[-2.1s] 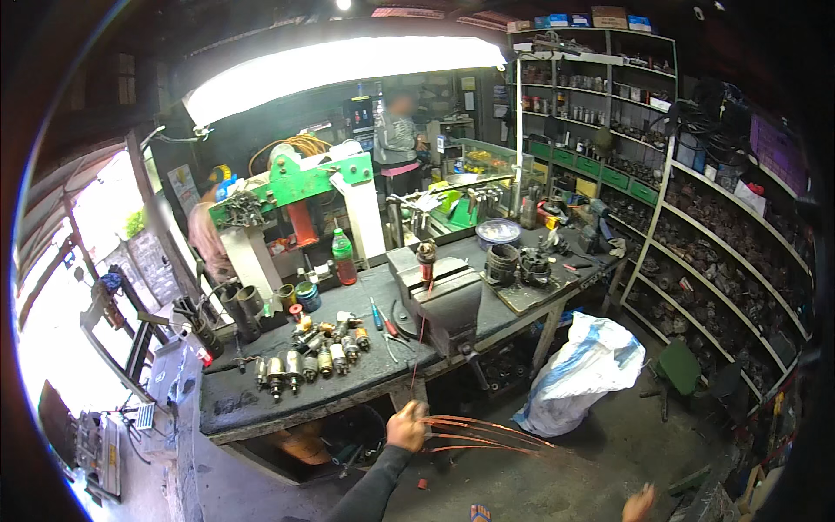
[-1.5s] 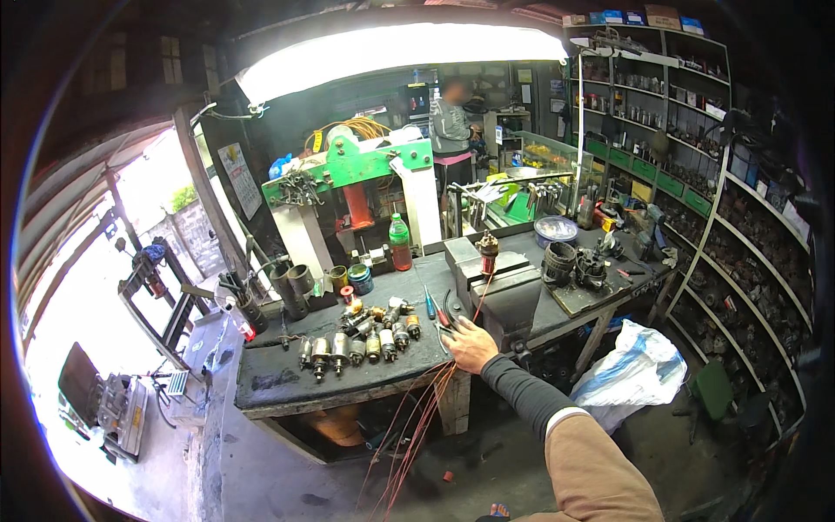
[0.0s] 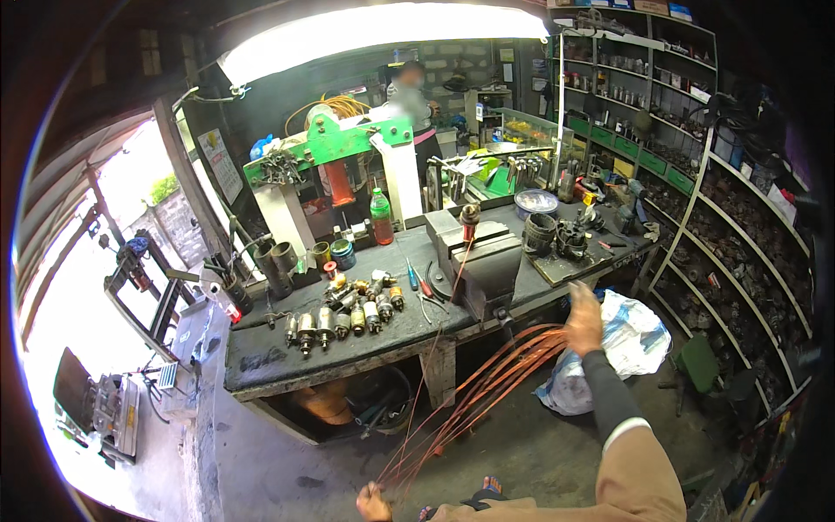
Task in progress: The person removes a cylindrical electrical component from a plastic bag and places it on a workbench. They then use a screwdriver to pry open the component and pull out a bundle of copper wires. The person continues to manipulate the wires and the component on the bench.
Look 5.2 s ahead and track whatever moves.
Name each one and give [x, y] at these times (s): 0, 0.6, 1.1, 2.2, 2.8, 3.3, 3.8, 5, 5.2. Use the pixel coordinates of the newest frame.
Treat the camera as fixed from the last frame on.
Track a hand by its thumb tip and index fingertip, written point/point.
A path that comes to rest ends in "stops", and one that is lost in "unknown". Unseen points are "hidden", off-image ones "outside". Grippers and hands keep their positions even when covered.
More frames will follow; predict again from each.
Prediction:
bundle of copper wire: [480, 395] [425, 422] [448, 395] [504, 374] [428, 397] [451, 394] [553, 419] [416, 410] [408, 417]
left hand: [377, 481]/[384, 487] [326, 519]/outside [377, 343]/[375, 331] [397, 436]/[402, 440] [358, 517]/[365, 518] [345, 343]/[341, 325] [509, 334]/[501, 334] [347, 520]/[352, 521] [289, 481]/[290, 484]
right hand: [581, 318]/[579, 292] [497, 354]/[497, 350] [559, 483]/[558, 482] [617, 317]/[621, 298] [476, 310]/[479, 308] [562, 449]/[564, 454] outside [472, 331]/[480, 331] [499, 371]/[506, 372]

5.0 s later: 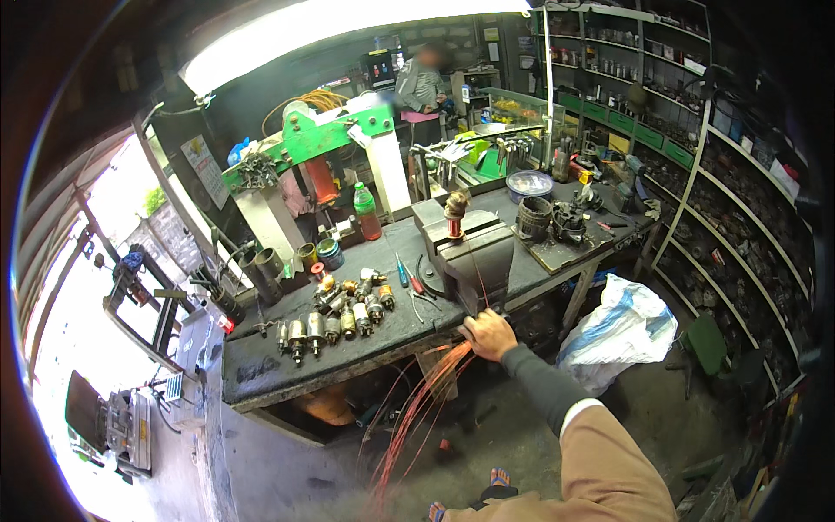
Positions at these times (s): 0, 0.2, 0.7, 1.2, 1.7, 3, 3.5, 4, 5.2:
bundle of copper wire: [411, 415] [403, 424] [459, 364] [530, 381] [549, 396] [411, 408] [403, 421] [512, 391] [478, 370]
left hand: outside [292, 492]/[293, 494] [312, 311]/[309, 305] [441, 284]/[450, 256] [493, 335]/[489, 331] outside/[355, 521] [279, 414]/[275, 419] [430, 306]/[427, 281] [411, 475]/[414, 477]
right hand: [463, 331]/[471, 329] [494, 371]/[502, 372] [554, 432]/[557, 437] [574, 489]/[570, 492] [624, 506]/[616, 512] [460, 340]/[475, 339] [524, 432]/[530, 437] [562, 488]/[558, 491] [576, 270]/[574, 250]

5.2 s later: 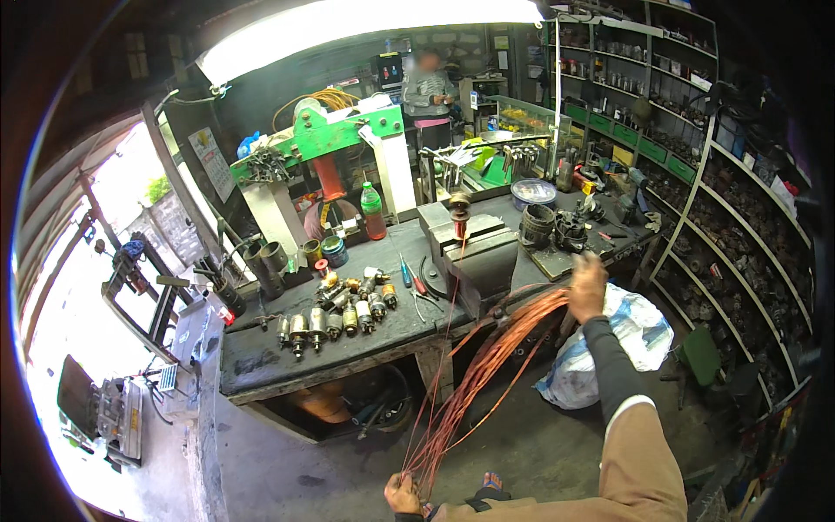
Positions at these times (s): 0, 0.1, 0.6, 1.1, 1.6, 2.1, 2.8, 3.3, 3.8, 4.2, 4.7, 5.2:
bundle of copper wire: [478, 371] [448, 379] [421, 420] [412, 427] [497, 410] [543, 418] [511, 357] [429, 404] [402, 434] [393, 424] [467, 395] [528, 424]
left hand: [406, 474]/[409, 476] [404, 490]/[404, 489] outside [281, 448]/[279, 455] [412, 325]/[424, 298] [476, 337]/[476, 331] [424, 442]/[426, 444] [405, 511]/[407, 509] outside/[340, 521] [276, 455]/[275, 455] [372, 321]/[383, 303] [475, 332]/[477, 324]
right hand: [575, 277]/[574, 257] [528, 272]/[517, 250] [454, 329]/[466, 328] [510, 427]/[512, 427] [550, 493]/[544, 502] [595, 509]/[592, 513] [622, 280]/[624, 276] [452, 293]/[440, 278] [472, 367]/[475, 368] [497, 417]/[499, 419] [528, 475]/[527, 482] [568, 514]/[561, 520]

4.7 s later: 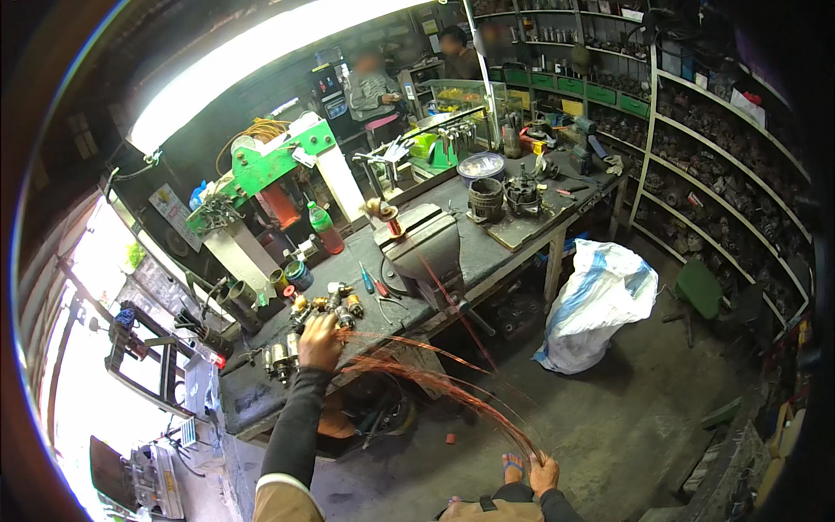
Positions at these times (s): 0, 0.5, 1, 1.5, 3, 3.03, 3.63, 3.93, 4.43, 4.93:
bundle of copper wire: [444, 386] [517, 404] [527, 346] [422, 376] [364, 400] [367, 396] [482, 384] [520, 399] [549, 382] [472, 403]
left hand: [333, 334]/[338, 315] [440, 322]/[441, 314] [430, 392]/[428, 392] [418, 473]/[419, 477] [259, 434]/[251, 431] [263, 425]/[255, 422] [373, 309]/[375, 277] [449, 306]/[450, 292] [428, 386]/[425, 385] [407, 419]/[405, 417]
right hand: [533, 454]/[534, 461] [584, 487]/[579, 493] [672, 313]/[683, 315] [482, 245]/[462, 230] [491, 404]/[492, 400] [502, 408]/[503, 402] [562, 480]/[565, 490] [578, 510]/[575, 515] [671, 418]/[676, 422] [607, 419]/[607, 383]

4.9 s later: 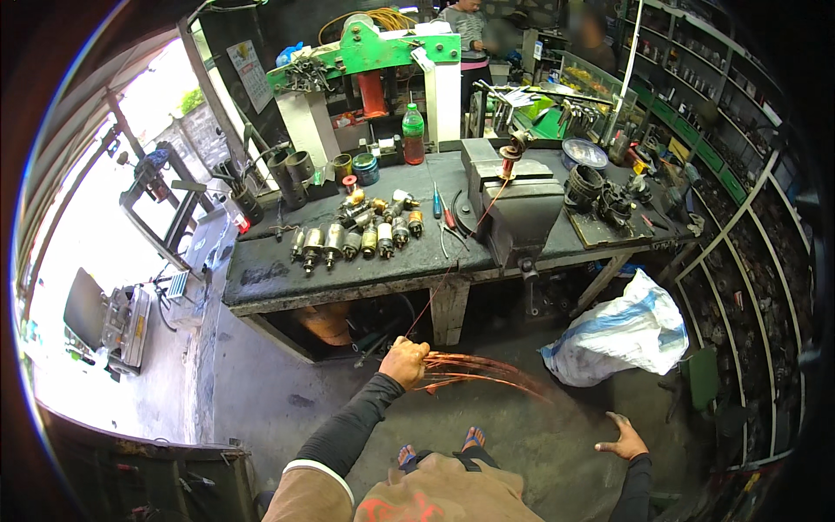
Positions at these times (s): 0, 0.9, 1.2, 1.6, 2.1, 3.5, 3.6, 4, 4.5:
bundle of copper wire: [493, 372] [421, 384] [425, 356] [437, 354] [442, 354] [442, 351] [444, 351] [450, 356] [456, 351]
left hand: [423, 360]/[423, 357] [415, 367]/[413, 363] [411, 347]/[408, 348] [413, 346]/[411, 347] [415, 350]/[412, 351] [419, 348]/[418, 348] [420, 349]/[418, 349] [421, 353]/[419, 352] [429, 352]/[427, 353]
right hand: [595, 445]/[609, 412] [448, 259]/[459, 247] [488, 281]/[490, 284] [532, 147]/[549, 145] [509, 134]/[514, 148] [525, 142]/[517, 151] [529, 146]/[521, 150] [528, 155]/[530, 150] [532, 149]/[528, 153]

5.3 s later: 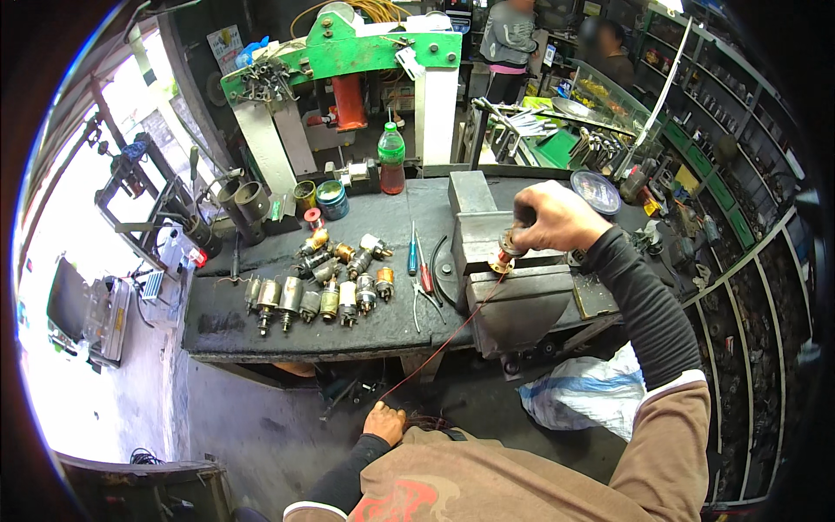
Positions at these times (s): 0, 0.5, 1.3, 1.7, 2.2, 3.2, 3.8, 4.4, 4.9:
bundle of copper wire: [424, 422] [425, 421] [427, 416] [415, 419] [414, 423] [429, 401] [428, 413] [426, 425] [427, 423]
metal pliers: [424, 304] [424, 304] [424, 304] [424, 304] [424, 304] [424, 304] [424, 304] [423, 308] [397, 311]
small brown disc: hidden hidden hidden [574, 258] [536, 283] [437, 235] [420, 227] stops
left hand: [400, 421]/[396, 420] [401, 420]/[397, 421] [401, 416]/[397, 418] [388, 419]/[385, 421] [379, 427]/[376, 429] [426, 418]/[424, 418] [419, 401]/[426, 391] [417, 413]/[416, 411] [420, 405]/[421, 401]
right hand: [518, 241]/[528, 221] [557, 218]/[553, 209] [538, 225]/[540, 213] [561, 265]/[561, 268] [529, 295]/[533, 292] [432, 242]/[440, 241] [341, 319]/[344, 297] [418, 322]/[432, 303] [411, 305]/[402, 307]

